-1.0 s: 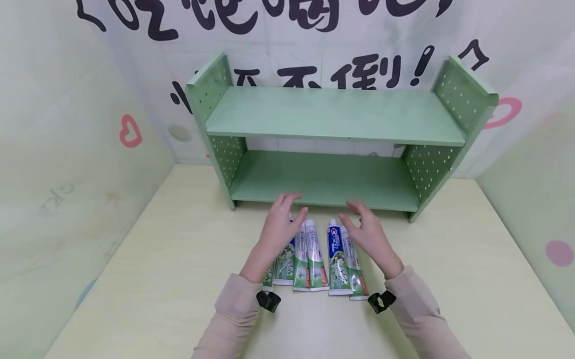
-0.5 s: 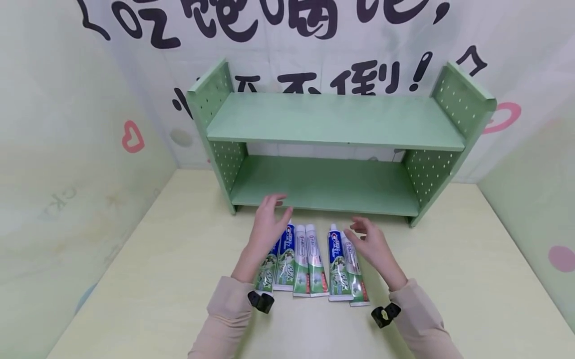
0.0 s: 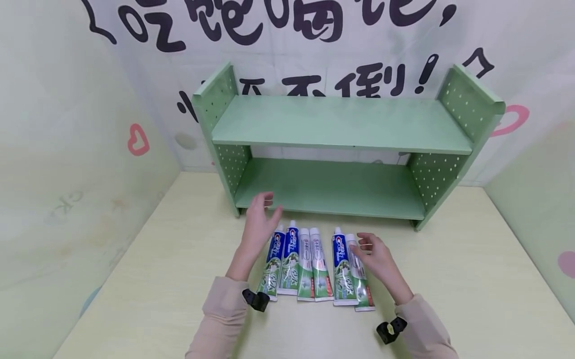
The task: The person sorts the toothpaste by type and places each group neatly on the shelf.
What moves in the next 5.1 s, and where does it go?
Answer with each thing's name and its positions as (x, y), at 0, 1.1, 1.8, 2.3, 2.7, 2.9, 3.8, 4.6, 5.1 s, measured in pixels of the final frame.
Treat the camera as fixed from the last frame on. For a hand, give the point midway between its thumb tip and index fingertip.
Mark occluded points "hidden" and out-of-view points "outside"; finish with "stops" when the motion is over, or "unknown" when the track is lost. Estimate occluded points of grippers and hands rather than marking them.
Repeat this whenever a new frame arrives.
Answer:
white and green toothpaste tube: (358, 274) (358, 274) (358, 274) (358, 274) (358, 274) (359, 274) (360, 275) (362, 267) (365, 259)
left hand: (269, 200) (227, 187) (212, 180) (217, 176) (219, 176) (221, 178) stops
right hand: (345, 240) (346, 255) (345, 256) (347, 257) (346, 260) (346, 263) (347, 268) (349, 259) (351, 249)

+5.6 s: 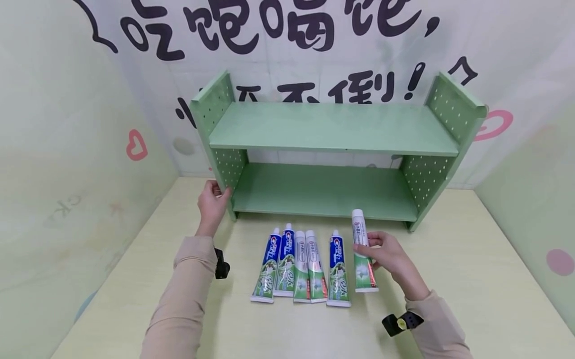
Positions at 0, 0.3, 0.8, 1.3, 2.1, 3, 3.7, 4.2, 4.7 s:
white and green toothpaste tube: (363, 251) (367, 247) (368, 235) (368, 227) (368, 212) (375, 200) (377, 194) (375, 188) (378, 188)
right hand: (349, 242) (352, 239) (356, 227) (356, 220) (358, 206) (364, 194) (365, 188) stops

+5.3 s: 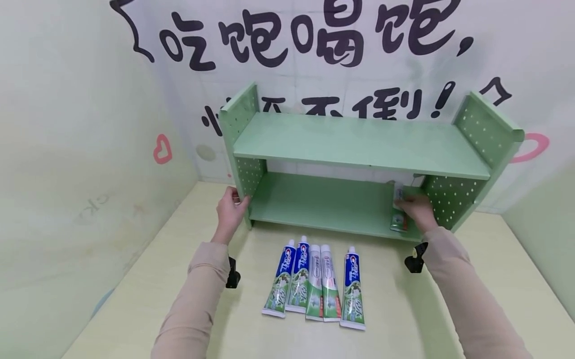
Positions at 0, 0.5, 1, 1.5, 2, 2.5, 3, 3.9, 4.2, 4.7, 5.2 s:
blue and green Crest toothpaste tube: (352, 288) (352, 288) (352, 288) (352, 288) (352, 288) (352, 288) (353, 288) (351, 288) (352, 288) (358, 280) (364, 275)
right hand: (390, 205) (387, 206) (377, 226) (366, 237) (353, 250) (345, 261) (341, 269) (339, 272) (339, 272) (343, 263) (350, 255)

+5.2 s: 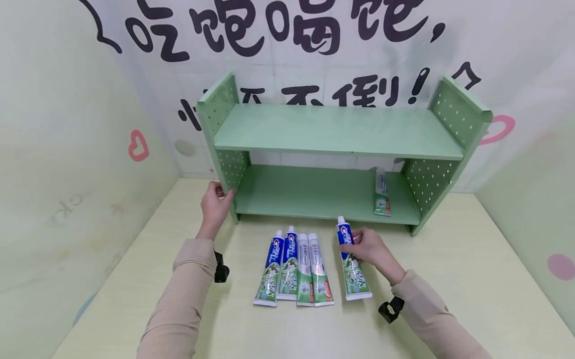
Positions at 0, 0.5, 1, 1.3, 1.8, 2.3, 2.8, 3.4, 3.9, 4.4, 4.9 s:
blue and green Crest toothpaste tube: (351, 259) (356, 251) (365, 245) (369, 241) (380, 231) (391, 225) (403, 215) (411, 190) (410, 164) (411, 144) (412, 126)
right hand: (337, 242) (341, 234) (349, 226) (354, 222) (365, 212) (375, 204) (384, 196) (393, 170) (391, 148) (391, 132) (394, 115)

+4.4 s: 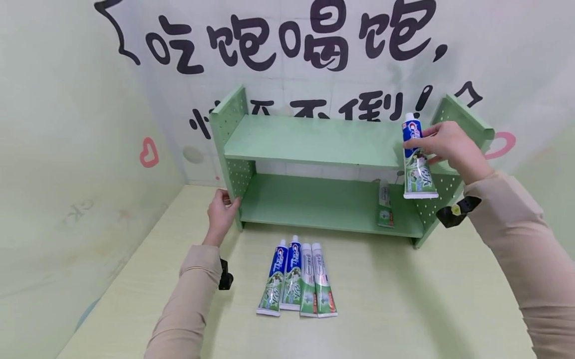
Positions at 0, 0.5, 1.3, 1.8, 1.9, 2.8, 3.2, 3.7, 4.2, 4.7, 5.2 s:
blue and green Crest toothpaste tube: (416, 158) (417, 140) (414, 138) (411, 140) (410, 141) (410, 143) stops
right hand: (396, 145) (399, 130) (397, 131) (394, 132) (393, 133) (393, 136) (396, 136) (399, 129) (391, 132) (379, 144) (360, 166)

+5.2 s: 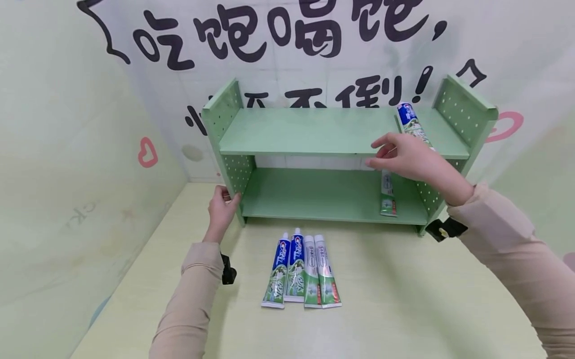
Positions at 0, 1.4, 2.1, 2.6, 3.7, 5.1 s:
right hand: (358, 156) (341, 210) (328, 234) (323, 248) (317, 263) (315, 266)

